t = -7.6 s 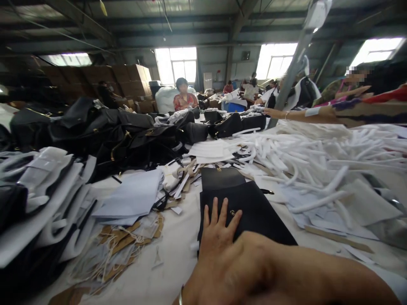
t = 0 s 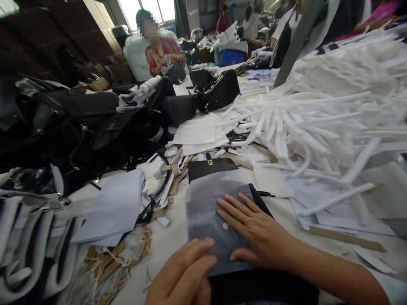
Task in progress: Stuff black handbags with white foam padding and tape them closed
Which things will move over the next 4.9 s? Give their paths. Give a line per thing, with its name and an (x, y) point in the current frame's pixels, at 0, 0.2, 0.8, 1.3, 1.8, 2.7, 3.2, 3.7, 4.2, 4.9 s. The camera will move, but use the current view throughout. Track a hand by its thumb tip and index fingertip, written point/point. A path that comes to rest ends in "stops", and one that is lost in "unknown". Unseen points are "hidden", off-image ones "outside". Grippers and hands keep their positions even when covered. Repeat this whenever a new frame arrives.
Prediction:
translucent protective sheet: (224, 224) (224, 222) (226, 217) (225, 208) stops
white foam stick: (337, 199) (337, 199) (337, 199) (337, 199) (337, 199) (217, 193) (211, 193) (209, 191) (209, 186) (215, 192)
left hand: (202, 257)/(219, 245) (223, 225)/(221, 202) (220, 228)/(213, 199) (219, 227)/(228, 210) unknown
right hand: (233, 260)/(218, 212) (234, 262)/(219, 208) (234, 238)/(223, 193) (237, 233)/(226, 192) (351, 201)/(315, 191) (228, 197)/(217, 193) (227, 194)/(215, 184) (225, 191)/(211, 187) (225, 186)/(213, 183) (228, 194)/(219, 195)

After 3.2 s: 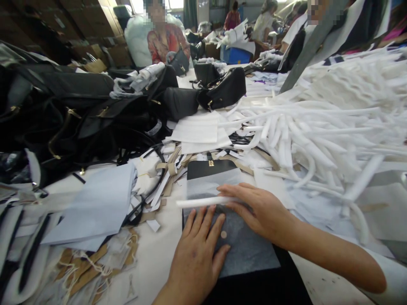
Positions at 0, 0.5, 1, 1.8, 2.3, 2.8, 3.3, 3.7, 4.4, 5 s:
black handbag: (232, 241) (232, 241) (232, 241) (232, 241) (232, 241) (232, 241) (232, 241) (229, 221) (230, 222) (231, 224)
white foam stick: (213, 201) (210, 197) (210, 192) (216, 199) stops
left hand: (225, 243)/(225, 217) (228, 242)/(225, 213) (222, 235)/(224, 209) (221, 237)/(224, 210) (222, 235)/(222, 211) (219, 232)/(224, 208) (219, 232)/(223, 208) (227, 236)/(224, 209) (222, 233)/(225, 208) (220, 235)/(226, 209)
right hand: (230, 203)/(217, 190) (227, 198)/(212, 192) (228, 194)/(215, 190) (229, 202)/(220, 203) (228, 203)/(217, 204) (241, 191)/(237, 191) (236, 189)/(238, 183) (235, 183)/(229, 180) (233, 175)/(227, 180) (239, 191)/(228, 181)

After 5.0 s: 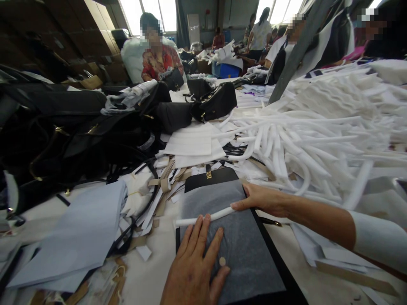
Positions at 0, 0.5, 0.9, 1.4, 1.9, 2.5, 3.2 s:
black handbag: (229, 247) (225, 242) (233, 263) (240, 288) outside outside outside
right hand: (235, 209)/(224, 197) (235, 214)/(220, 198) (246, 233)/(227, 235) (248, 232)/(233, 244) (277, 251)/(254, 269) (279, 298)/(265, 255) outside

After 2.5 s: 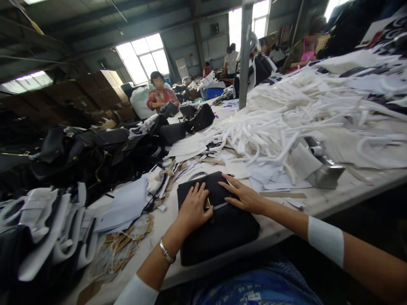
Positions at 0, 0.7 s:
right hand: (228, 200)/(220, 184) (243, 202)/(239, 207)

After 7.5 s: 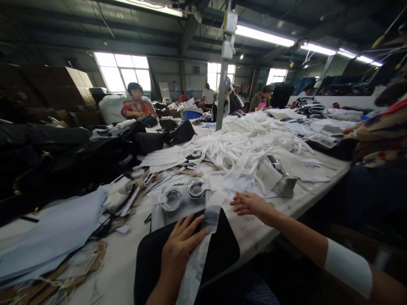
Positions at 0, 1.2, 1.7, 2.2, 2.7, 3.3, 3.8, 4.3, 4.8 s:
black handbag: (186, 241) (190, 243) (188, 236) stops
long translucent plastic strip: (200, 252) (201, 224) (198, 212) (198, 217) (196, 211) (195, 208) (195, 211) (198, 216) (197, 214)
left hand: (194, 235)/(208, 231) (204, 250)/(202, 253) (202, 242)/(200, 249) stops
right hand: (232, 193)/(233, 201) (181, 186)/(184, 184) (184, 183)/(184, 183) (186, 189)/(183, 195) (182, 179)/(181, 182) (180, 174)/(181, 176) (175, 181)/(171, 182) (176, 192)/(179, 194) (176, 181)/(181, 184)

